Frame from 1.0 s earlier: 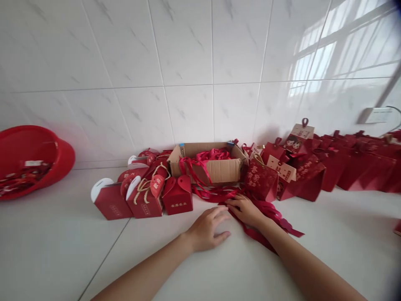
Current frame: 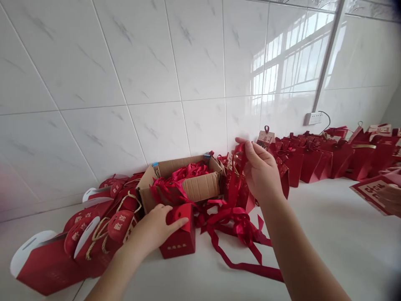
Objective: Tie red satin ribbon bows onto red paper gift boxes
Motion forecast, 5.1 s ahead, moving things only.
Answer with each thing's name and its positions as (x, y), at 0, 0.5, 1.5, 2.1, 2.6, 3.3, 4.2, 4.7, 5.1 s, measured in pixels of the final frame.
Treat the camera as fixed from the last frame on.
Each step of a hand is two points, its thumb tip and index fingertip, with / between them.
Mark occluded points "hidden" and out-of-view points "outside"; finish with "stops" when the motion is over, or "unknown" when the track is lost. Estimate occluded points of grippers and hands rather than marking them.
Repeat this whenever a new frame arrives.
small red gift box with petal flaps: (179, 233) (196, 236) (197, 250) (197, 251) (196, 252) (204, 246) (209, 239) stops
red satin ribbon: (235, 180) (234, 191) (207, 228) (207, 228) (206, 230) (209, 223) (217, 209) (213, 202) (213, 187)
left hand: (184, 215)/(173, 210) (193, 205)/(186, 199) (197, 235)/(198, 223) (197, 236)/(200, 223) (197, 234)/(200, 228) (206, 223)/(203, 222) (200, 188)/(197, 192) (198, 187)/(193, 190) (200, 208)/(187, 216)
right hand: (244, 143)/(233, 140) (229, 159)/(226, 162) (205, 214)/(208, 219) (206, 215)/(209, 219) (204, 213)/(208, 219) (209, 210)/(205, 209) (200, 193)/(201, 194) (207, 189)/(209, 195) (212, 173)/(214, 181)

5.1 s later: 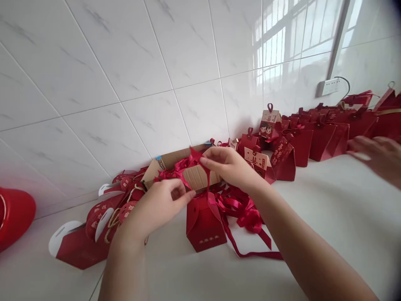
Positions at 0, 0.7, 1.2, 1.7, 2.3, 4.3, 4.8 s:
red satin ribbon: (204, 174) (219, 194) (190, 199) (188, 200) (188, 204) (187, 213) (186, 202)
left hand: (193, 195)/(181, 204) (192, 211)/(189, 210) (183, 211)/(187, 206) (182, 211)/(184, 208) (189, 202)/(184, 209) unknown
right hand: (198, 160)/(202, 169) (213, 151)/(221, 163) (198, 201)/(206, 201) (193, 199)/(201, 203) (192, 200)/(194, 204) (286, 186)/(276, 185) (223, 206)/(219, 201)

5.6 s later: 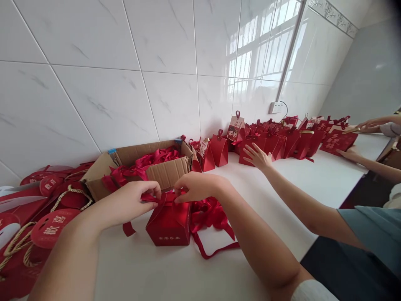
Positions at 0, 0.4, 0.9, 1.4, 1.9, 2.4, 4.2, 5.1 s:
small red gift box with petal flaps: (169, 222) (168, 225) (167, 226) (168, 229) (167, 230) (167, 228) (168, 222) (166, 239)
red satin ribbon: (157, 199) (160, 199) (161, 201) (166, 198) (161, 204) (162, 203) (164, 196) (163, 196)
left hand: (158, 203)/(156, 204) (159, 201)/(150, 210) (157, 208)/(146, 212) (162, 205)/(154, 213) (159, 212)/(145, 226) (157, 209)/(157, 210) (162, 200)/(146, 207) (160, 202)/(139, 212)
right hand: (176, 205)/(183, 202) (179, 201)/(186, 205) (181, 207)/(192, 208) (178, 205)/(185, 206) (176, 208)/(193, 205) (180, 207)/(191, 207) (174, 206)/(197, 198) (168, 182)/(179, 195)

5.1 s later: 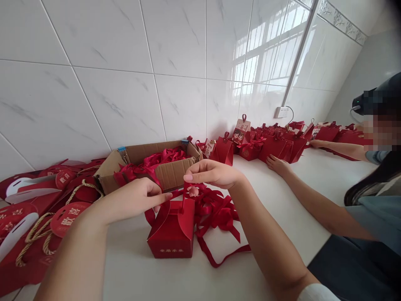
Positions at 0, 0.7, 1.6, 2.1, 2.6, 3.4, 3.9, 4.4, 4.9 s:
small red gift box with petal flaps: (172, 231) (172, 231) (172, 231) (172, 231) (172, 231) (175, 238) (167, 245) (165, 259) (170, 257)
red satin ribbon: (175, 193) (177, 193) (184, 188) (181, 184) (182, 186) (178, 185) (175, 186) (165, 199) (166, 197)
left hand: (171, 199)/(151, 208) (170, 203)/(145, 214) (162, 198)/(164, 191) (170, 194)/(178, 175) (174, 189)/(171, 192) (163, 176)/(155, 178) (149, 169)/(138, 176) (135, 154)/(130, 174) (147, 165)/(145, 139)
right hand: (183, 180)/(192, 193) (203, 171)/(198, 173) (217, 157)/(190, 169) (185, 169)/(182, 161) (186, 172)/(184, 165) (188, 171)/(186, 151) (189, 164)/(191, 162) (190, 156)/(192, 156) (190, 157)/(192, 156)

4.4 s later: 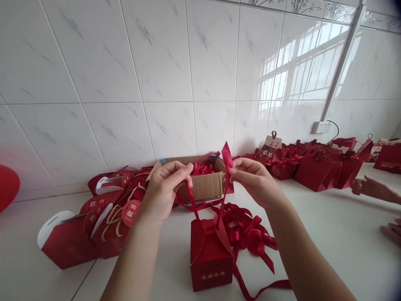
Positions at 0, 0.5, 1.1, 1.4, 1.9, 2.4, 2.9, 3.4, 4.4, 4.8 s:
red satin ribbon: (210, 205) (210, 203) (212, 204) (212, 205) (214, 204) (213, 201) (214, 201) (210, 186) (207, 202) (210, 198)
left hand: (191, 167)/(187, 182) (198, 176)/(196, 156) (206, 174)/(201, 162) (198, 167)/(198, 163) (196, 169)/(194, 168) (191, 164)/(189, 161) (202, 173)/(195, 168) (218, 181)/(206, 175) (210, 179)/(211, 179) (213, 176)/(219, 180)
right hand: (229, 171)/(231, 171) (230, 172)/(230, 171) (229, 174)/(230, 173) (232, 172)/(233, 171) (236, 169)/(236, 169) (234, 168)/(235, 167) (231, 170)/(231, 170) (221, 181)/(215, 180) (224, 194)/(215, 202) (224, 190)/(211, 190)

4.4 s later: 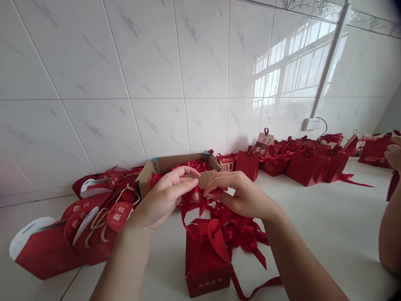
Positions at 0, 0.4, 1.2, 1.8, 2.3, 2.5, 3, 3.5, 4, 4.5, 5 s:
red satin ribbon: (195, 202) (198, 199) (208, 230) (205, 233) (203, 236) (203, 236) (205, 242) (205, 240) (208, 243) stops
left hand: (199, 178)/(200, 179) (201, 175)/(208, 179) (128, 239)/(135, 230) (179, 244)/(181, 238) (185, 246)/(179, 237) (189, 242)/(182, 233) (196, 247)/(186, 245) (195, 247)/(185, 262) (194, 248)/(180, 266) (194, 248)/(178, 260) (194, 250)/(184, 257)
right hand: (213, 193)/(203, 202) (213, 189)/(200, 190) (265, 213)/(266, 222) (225, 217)/(229, 228) (217, 233)/(232, 240) (216, 231)/(231, 244) (217, 233)/(236, 247) (220, 235)/(241, 242) (228, 237)/(249, 240) (231, 239)/(249, 238) (231, 238)/(244, 244)

